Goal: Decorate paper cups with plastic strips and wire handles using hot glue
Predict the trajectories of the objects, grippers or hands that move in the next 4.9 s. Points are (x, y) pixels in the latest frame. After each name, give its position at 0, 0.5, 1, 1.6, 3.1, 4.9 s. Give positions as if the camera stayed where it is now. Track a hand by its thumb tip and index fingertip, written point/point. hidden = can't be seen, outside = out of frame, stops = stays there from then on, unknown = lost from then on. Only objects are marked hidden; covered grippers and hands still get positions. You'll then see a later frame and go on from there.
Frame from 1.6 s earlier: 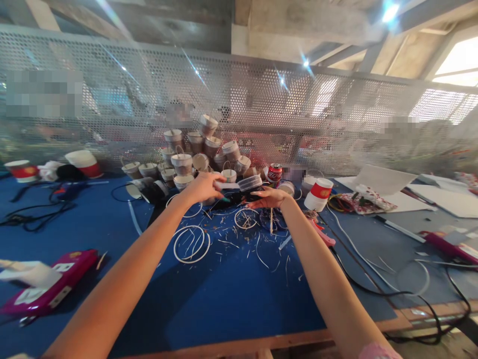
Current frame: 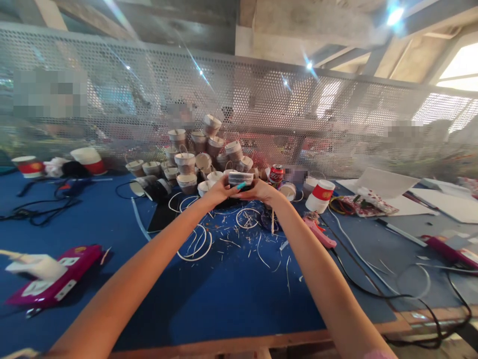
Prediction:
strip-wrapped paper cup: (240, 181) (240, 207) (247, 206) stops
right hand: (236, 196)/(234, 187) (253, 219)/(238, 198) (260, 202)/(261, 196) (260, 201)/(266, 202) (261, 197)/(263, 200) unknown

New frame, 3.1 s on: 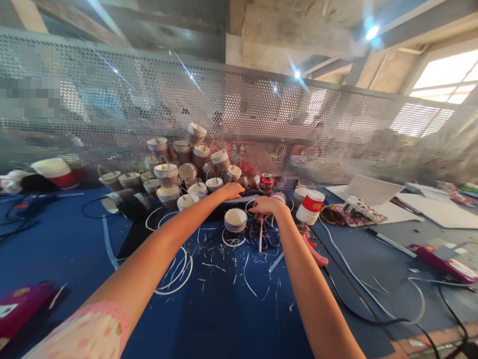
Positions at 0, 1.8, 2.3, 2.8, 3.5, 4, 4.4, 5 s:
bundle of black ties: (220, 212) (220, 212) (220, 212) (220, 212) (220, 212) (220, 212) (220, 212) (236, 196)
left hand: (240, 197)/(242, 195) (244, 199)/(244, 194) (242, 190)/(246, 191) (255, 160)/(261, 155) (173, 159)/(169, 148) (180, 172)/(181, 166) (195, 222)/(210, 212) (218, 211)/(221, 199)

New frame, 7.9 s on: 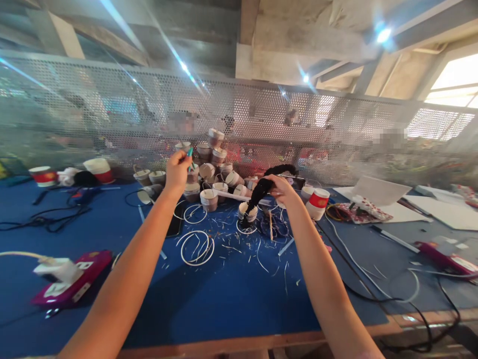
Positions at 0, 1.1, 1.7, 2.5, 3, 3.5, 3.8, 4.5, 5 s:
pink hot glue gun: (316, 239) (316, 239) (316, 239) (316, 239) (314, 232) (306, 223) (309, 187) (277, 177) (275, 178)
left hand: (192, 159)/(188, 164) (177, 165)/(176, 173) (227, 175)/(226, 185) (233, 197)/(237, 193) (233, 184)/(236, 188) (236, 205)/(232, 212) (233, 205)/(230, 212) stops

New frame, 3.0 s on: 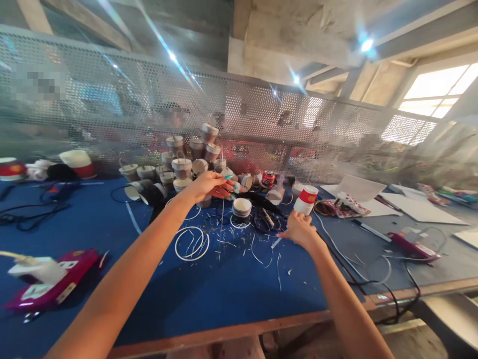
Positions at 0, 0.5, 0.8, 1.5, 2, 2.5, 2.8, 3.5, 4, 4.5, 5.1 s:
pink hot glue gun: (305, 225) (297, 217) (303, 182) (273, 173) (271, 173) (272, 173) (271, 174) (268, 178) (300, 204) (307, 226) (307, 226)
thin pale stick: hidden hidden hidden hidden hidden hidden hidden hidden hidden (256, 189) (278, 165)
left hand: (229, 180)/(232, 184) (232, 201)/(228, 207) (230, 200)/(227, 207) (228, 201)/(228, 207) (229, 202)/(229, 209) (229, 204)/(230, 210) (229, 203)/(229, 210) (229, 203)/(228, 210) (233, 198)/(231, 205) (262, 212)/(262, 219) (219, 207)/(222, 205)
right hand: (280, 234)/(289, 217) (298, 222)/(301, 220) (299, 181)/(286, 180) (270, 179)/(267, 190) (266, 178)/(265, 187) (266, 179)/(264, 186) (265, 179)/(264, 187) (262, 184)/(263, 194) (299, 208)/(306, 207) (264, 201)/(258, 209) (276, 176)/(271, 184)

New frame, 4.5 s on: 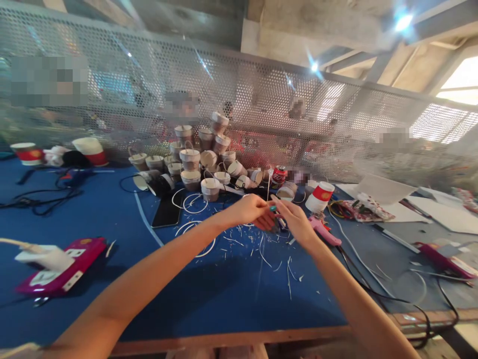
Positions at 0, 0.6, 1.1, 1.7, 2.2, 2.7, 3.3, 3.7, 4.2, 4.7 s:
thin pale stick: (269, 185) (298, 159) (272, 187) (268, 192) (265, 195) (260, 197) (261, 197) (265, 188) (262, 186) (261, 190)
left hand: (275, 211)/(274, 220) (227, 203)/(230, 200) (221, 209)/(226, 203) (226, 206)/(224, 199) (208, 195)/(214, 189) (207, 201)/(202, 206) (203, 197)/(202, 202) (220, 177)/(217, 177) (238, 188)/(232, 186) (241, 198)/(242, 189)
right hand: (277, 200)/(269, 207) (294, 172)/(287, 181) (279, 200)/(275, 202) (277, 206)/(274, 210) (274, 209)/(271, 209) (270, 211)/(270, 212) (270, 211)/(270, 213) (276, 202)/(269, 199) (275, 199)/(268, 195) (274, 202)/(269, 199)

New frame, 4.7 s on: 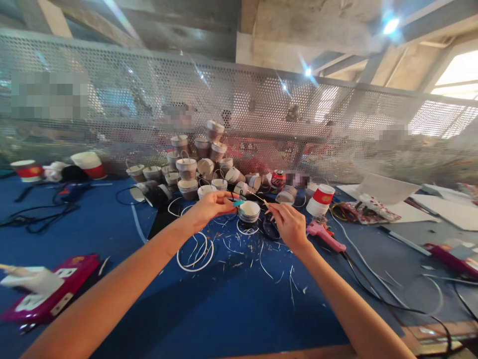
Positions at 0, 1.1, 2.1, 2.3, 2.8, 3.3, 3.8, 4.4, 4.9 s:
thin pale stick: (258, 197) (253, 202) (254, 203) (255, 203) (255, 202) (255, 202) (255, 201) (257, 202) (267, 208)
left hand: (237, 206)/(238, 197) (242, 210)/(244, 206) (241, 208)/(244, 203) (241, 207)/(244, 200) (240, 207)/(244, 197) (239, 207)/(243, 195) (239, 206)/(243, 193) (240, 206)/(242, 190) (244, 208)/(245, 195)

